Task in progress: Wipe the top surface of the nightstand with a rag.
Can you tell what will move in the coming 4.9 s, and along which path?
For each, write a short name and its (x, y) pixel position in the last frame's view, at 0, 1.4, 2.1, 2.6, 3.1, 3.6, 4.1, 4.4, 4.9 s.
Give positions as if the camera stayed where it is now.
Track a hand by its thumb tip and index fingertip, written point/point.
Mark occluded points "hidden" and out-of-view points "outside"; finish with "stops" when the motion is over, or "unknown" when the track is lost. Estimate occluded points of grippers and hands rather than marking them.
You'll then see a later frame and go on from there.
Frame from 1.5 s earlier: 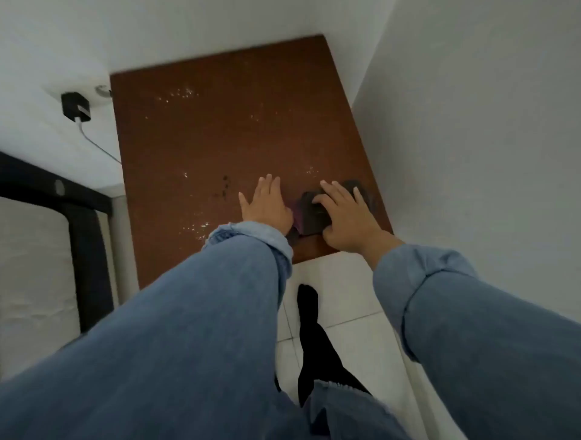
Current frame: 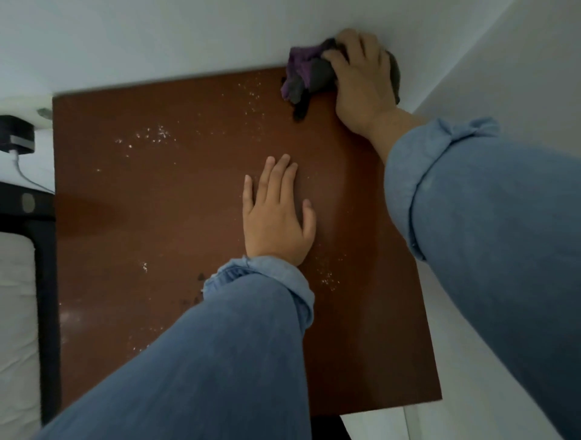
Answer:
purple and grey rag: (327, 73) (363, 91) (355, 120) (369, 255) (353, 236) (282, 60) (283, 144) (304, 220) (308, 330)
left hand: (305, 199)/(292, 164) (297, 202)/(292, 163) (298, 204)/(292, 165) (298, 205)/(293, 164) (282, 230)/(265, 186) (282, 226)/(263, 182) (272, 227)/(262, 183) (268, 226)/(266, 182) (247, 255)/(227, 214)
right hand: (341, 79)/(329, 50) (380, 107)/(372, 96) (375, 126)/(351, 104) (386, 262)/(364, 238) (359, 240)/(353, 224) (296, 64)/(285, 46) (291, 144)/(278, 126) (309, 224)/(298, 205) (313, 336)/(307, 314)

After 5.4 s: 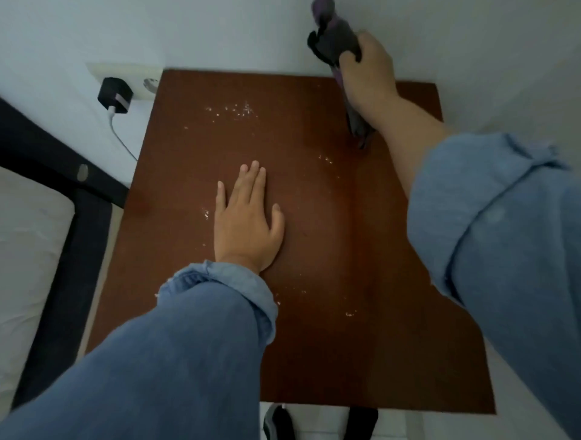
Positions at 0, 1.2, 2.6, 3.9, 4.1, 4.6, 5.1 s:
purple and grey rag: (341, 54) (322, 267) (259, 80) (248, 296) (246, 335) (213, 136) (208, 86)
left hand: (276, 201)/(261, 165) (264, 205)/(261, 169) (210, 208)/(206, 168) (197, 212)/(200, 176) (174, 232)/(176, 196) (157, 250)/(156, 208) (158, 250)/(159, 205)
right hand: (347, 53)/(338, 52) (325, 269)/(310, 255) (268, 85)/(264, 68) (252, 307)/(236, 281) (253, 336)/(239, 319) (213, 127)/(207, 139) (218, 89)/(218, 80)

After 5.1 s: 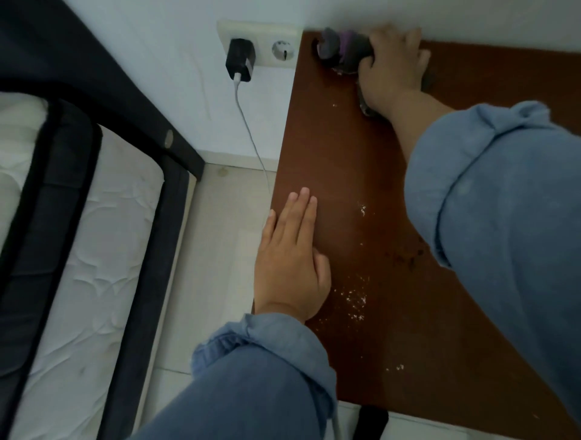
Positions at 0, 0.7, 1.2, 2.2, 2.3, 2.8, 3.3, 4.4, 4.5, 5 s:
purple and grey rag: (358, 54) (343, 214) (358, 325) (320, 48) (320, 49) (307, 178) (305, 179) (287, 293) (288, 293) (282, 360)
left hand: (317, 247)/(312, 195) (312, 249)/(311, 203) (301, 242)/(308, 196) (306, 241)/(310, 199) (305, 241)/(309, 198) (310, 237)/(311, 201) (275, 343)/(274, 290) (277, 387)/(229, 342) (272, 378)/(248, 339) (265, 365)/(254, 347)
right hand: (374, 58)/(368, 46) (355, 222)/(340, 200) (366, 328)/(350, 308) (336, 53)/(324, 31) (336, 57)/(320, 34) (325, 186)/(297, 161) (336, 188)/(297, 162) (307, 300)/(274, 272) (307, 301)/(274, 273) (296, 363)/(264, 342)

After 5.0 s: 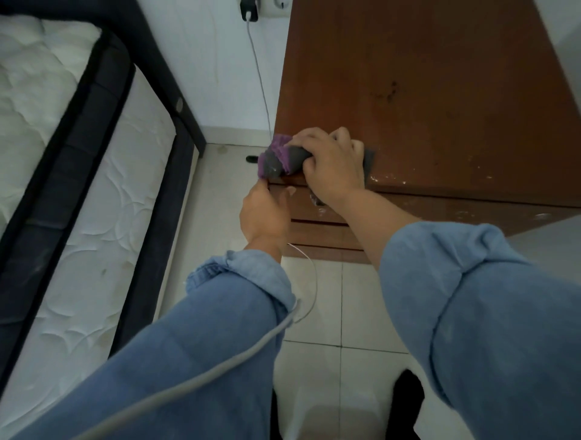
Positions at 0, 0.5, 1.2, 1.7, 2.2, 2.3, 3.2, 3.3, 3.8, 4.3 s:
purple and grey rag: (301, 160) (395, 99) (382, 169) (471, 113) (446, 156) (454, 176) (520, 158) (526, 180) outside outside
left hand: (286, 184)/(275, 182) (340, 175)/(321, 120) (332, 185)/(345, 130) (401, 188)/(395, 124) (394, 192)/(410, 133) (398, 190)/(418, 131) (473, 197)/(499, 126) (470, 195)/(497, 127) (561, 188)/(573, 125) (558, 193)/outside
right hand: (312, 156)/(287, 146) (404, 95)/(371, 85) (400, 171)/(366, 156) (485, 109)/(456, 91) (467, 157)/(430, 141) (472, 175)/(436, 164) (534, 162)/(503, 149) (539, 181)/(515, 168) outside outside/(567, 147)

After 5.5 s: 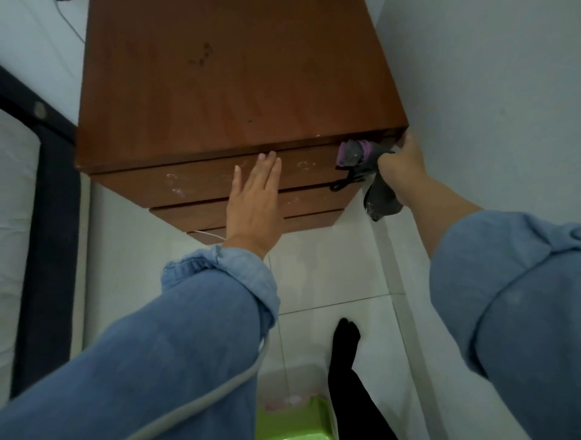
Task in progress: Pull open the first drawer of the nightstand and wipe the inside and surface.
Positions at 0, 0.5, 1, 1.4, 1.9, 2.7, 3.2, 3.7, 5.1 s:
purple and grey rag: (370, 166) (371, 171) (375, 176) (373, 181) (374, 187) (322, 142) (311, 167) (310, 162) (311, 157)
wooden drawer with keyhole: (243, 178) (244, 189) (245, 189) (243, 196) (243, 195) (238, 201) (238, 202) (236, 204) (244, 209)
left hand: (270, 196)/(274, 149) (280, 199)/(282, 149) (300, 211)/(284, 157) (292, 213)/(283, 158) (301, 194)/(286, 162) (279, 219)/(275, 162) (273, 187)/(268, 174) (273, 183)/(266, 171) (269, 172)/(266, 167)
right hand: (378, 160)/(395, 131) (383, 170)/(395, 138) (386, 175)/(390, 144) (386, 178)/(390, 151) (384, 182)/(395, 153) (330, 162)/(324, 134) (314, 171)/(313, 164) (314, 166)/(313, 157) (314, 159)/(312, 150)

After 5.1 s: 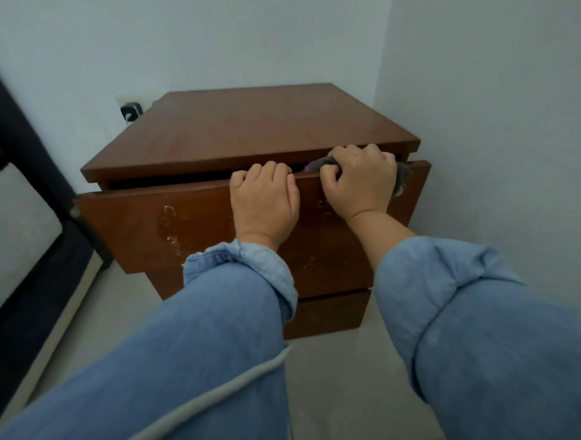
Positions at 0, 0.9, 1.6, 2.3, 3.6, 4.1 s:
purple and grey rag: (330, 164) (333, 163) (395, 164) (378, 189) (346, 228) (334, 222)
wooden drawer with keyhole: (258, 223) (255, 226) (245, 232) (259, 215) (261, 209) (261, 209)
left hand: (288, 172)/(284, 180) (288, 171)/(283, 174) (292, 182)/(287, 168) (307, 206)/(291, 157) (279, 221)/(269, 170) (276, 233)/(264, 174)
right hand: (335, 159)/(331, 162) (335, 160)/(331, 161) (405, 193)/(403, 151) (381, 216)/(383, 177) (355, 225)/(354, 205) (350, 223)/(344, 208)

